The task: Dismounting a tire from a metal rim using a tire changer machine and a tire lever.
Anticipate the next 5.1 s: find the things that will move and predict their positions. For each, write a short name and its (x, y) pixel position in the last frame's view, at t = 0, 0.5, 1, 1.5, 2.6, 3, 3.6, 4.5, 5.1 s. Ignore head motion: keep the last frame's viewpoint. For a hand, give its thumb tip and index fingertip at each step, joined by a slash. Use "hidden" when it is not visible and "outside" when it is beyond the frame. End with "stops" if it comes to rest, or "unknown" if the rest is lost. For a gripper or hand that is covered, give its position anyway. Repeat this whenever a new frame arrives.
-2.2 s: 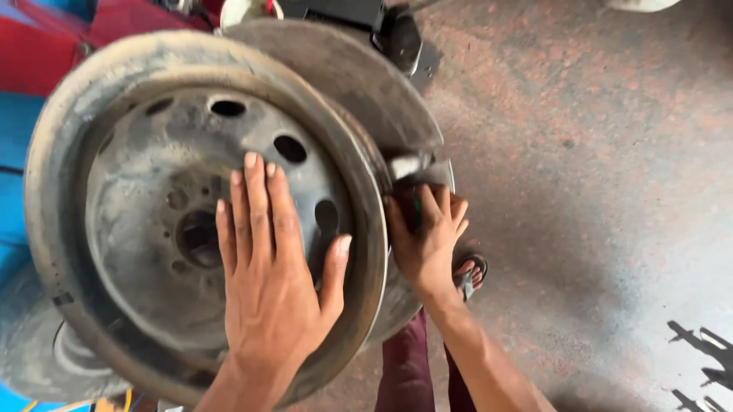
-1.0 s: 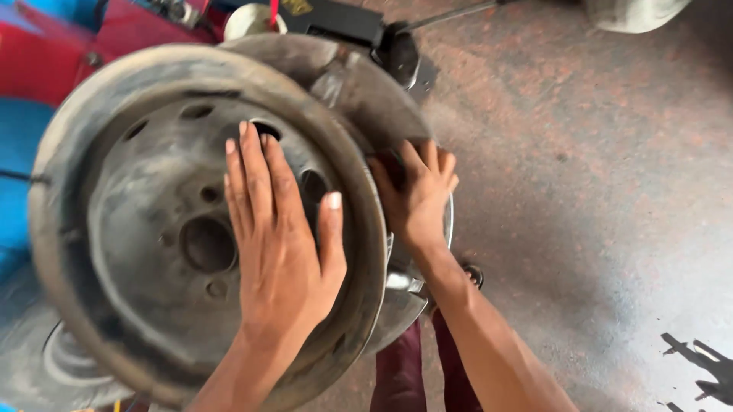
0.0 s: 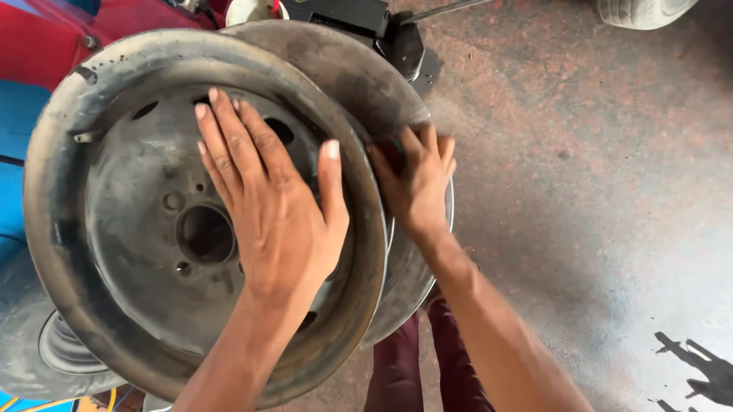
steel wheel rim: (205, 225) (203, 230) (198, 213) (199, 222) (193, 214) (202, 201) (200, 212) (230, 246) outside
brown and green sandpaper piece: (392, 154) (409, 213) (393, 147) (411, 204) (382, 142) (393, 141) (415, 368) (579, 373) (481, 344)
left hand: (331, 148)/(241, 103) (326, 180)/(246, 127) (333, 176)/(249, 111) (320, 188)/(220, 136) (334, 237)/(261, 164) (327, 254)/(266, 175) (286, 265)/(258, 193) (414, 267)/(379, 276) outside
right hand: (377, 160)/(394, 147) (387, 197)/(408, 178) (379, 154)/(399, 139) (392, 186)/(414, 159) (367, 146)/(385, 134) (374, 147)/(392, 131) (400, 369)/(421, 354) (561, 362)/(574, 370) (469, 328)/(469, 327)

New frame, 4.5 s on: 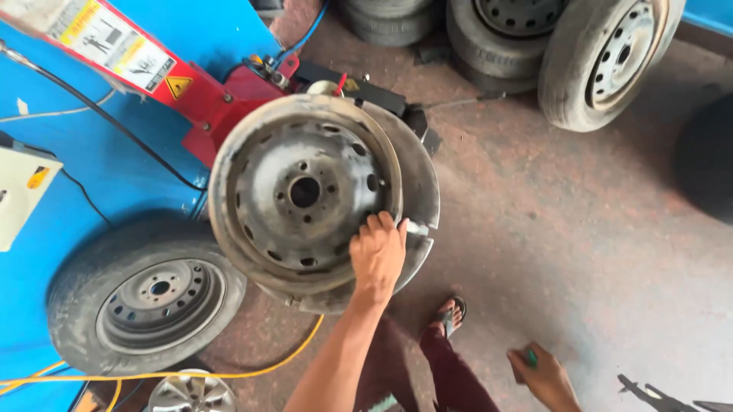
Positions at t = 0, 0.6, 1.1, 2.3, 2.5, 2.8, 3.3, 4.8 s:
steel wheel rim: (305, 192) (228, 162) (146, 246) (276, 198) (299, 191) (296, 176) (270, 148) (275, 150)
brown and green sandpaper piece: (523, 363) (445, 299) (297, 237) (365, 193) (365, 157) (368, 151) (396, 196) (394, 165)
left hand: (406, 221)/(385, 226) (226, 171)/(223, 180) (81, 229)/(95, 238) (153, 184)/(209, 175) (199, 186)/(234, 175) (197, 153)/(222, 155) (350, 170)/(343, 133) (345, 165)/(321, 132)
right hand: (510, 352)/(521, 363) (437, 285)/(438, 290) (280, 218)/(292, 225) (351, 171)/(367, 172) (349, 142)/(358, 146) (357, 137)/(361, 143) (395, 182)/(389, 185) (389, 163)/(407, 162)

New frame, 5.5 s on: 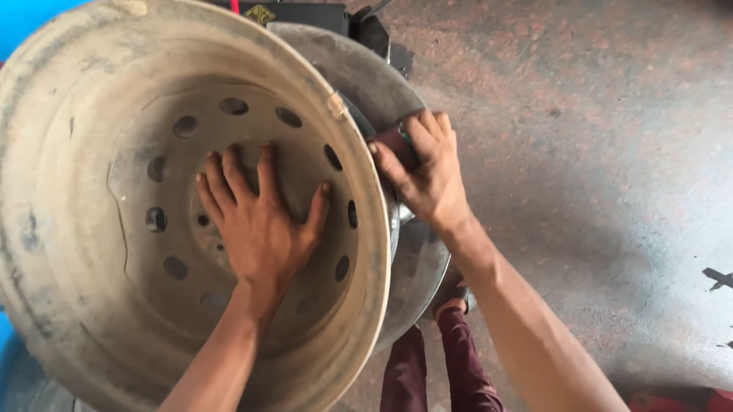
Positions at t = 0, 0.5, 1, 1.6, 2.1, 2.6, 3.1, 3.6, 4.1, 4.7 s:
steel wheel rim: (200, 211) (197, 210) (192, 209) (194, 204) (188, 200) (188, 204) (188, 200) (186, 206) (188, 202) (186, 196)
brown and green sandpaper piece: (394, 145) (416, 223) (384, 142) (380, 116) (407, 203) (388, 133) (405, 236) (397, 157) (406, 257) (399, 262)
left hand: (324, 190)/(265, 145) (321, 187)/(265, 142) (319, 187)/(261, 145) (320, 184)/(262, 141) (317, 179)/(257, 132) (318, 182)/(257, 137) (318, 179)/(260, 133) (317, 186)/(261, 141) (320, 180)/(262, 135) (316, 172)/(260, 130)
right hand: (378, 160)/(404, 152) (392, 203)/(410, 196) (361, 144)/(386, 140) (366, 131)/(388, 124) (384, 204)/(396, 192) (372, 142)/(392, 133) (390, 227)/(407, 213) (377, 152)/(404, 135) (391, 248)/(423, 235) (384, 249)/(409, 237)

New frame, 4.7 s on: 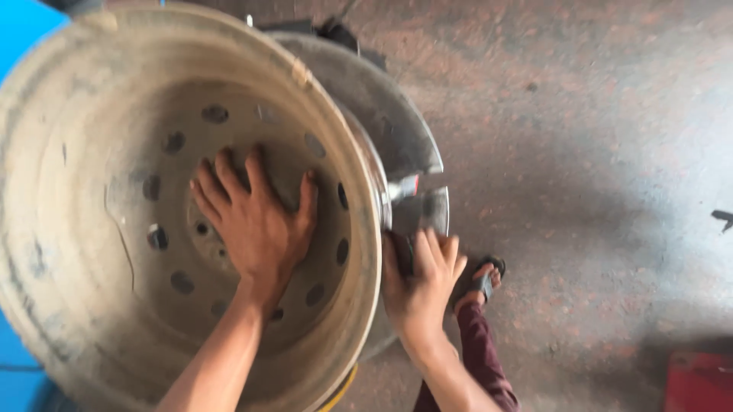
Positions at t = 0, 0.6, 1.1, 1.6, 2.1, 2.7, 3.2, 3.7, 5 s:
steel wheel rim: (192, 215) (192, 218) (190, 216) (185, 219) (191, 218) (187, 214) (188, 211) (183, 209) (176, 192)
brown and green sandpaper piece: (402, 253) (398, 177) (388, 156) (394, 187) (366, 124) (395, 173) (383, 141) (372, 119) (401, 224)
left hand: (310, 177)/(253, 145) (311, 180)/(253, 147) (309, 180)/(253, 146) (305, 185)/(254, 148) (309, 184)/(255, 148) (310, 204)/(276, 153) (310, 211)/(284, 159) (308, 209)/(283, 156) (300, 198)/(276, 146)
right hand: (385, 243)/(408, 228) (382, 178)/(402, 157) (371, 164)/(390, 161) (373, 164)/(394, 152) (358, 131)/(381, 99) (373, 173)/(387, 171) (354, 142)/(368, 133) (364, 138)/(379, 107) (379, 203)/(396, 179)

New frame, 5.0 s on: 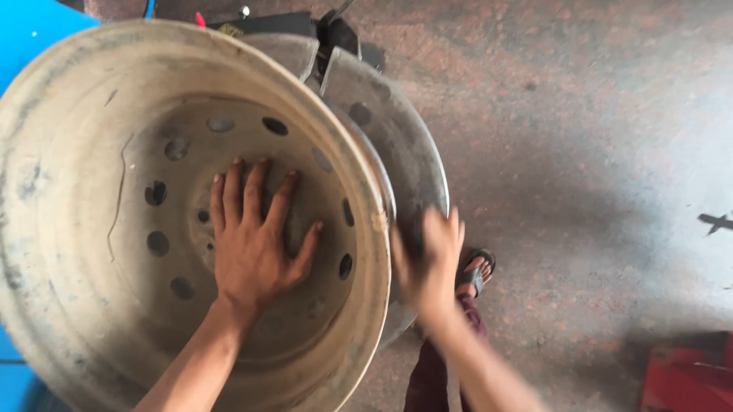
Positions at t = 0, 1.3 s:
steel wheel rim: (195, 224) (193, 240)
left hand: (315, 226)/(291, 174) (287, 212)/(232, 171)
right hand: (391, 223)/(408, 201) (400, 224)/(420, 222)

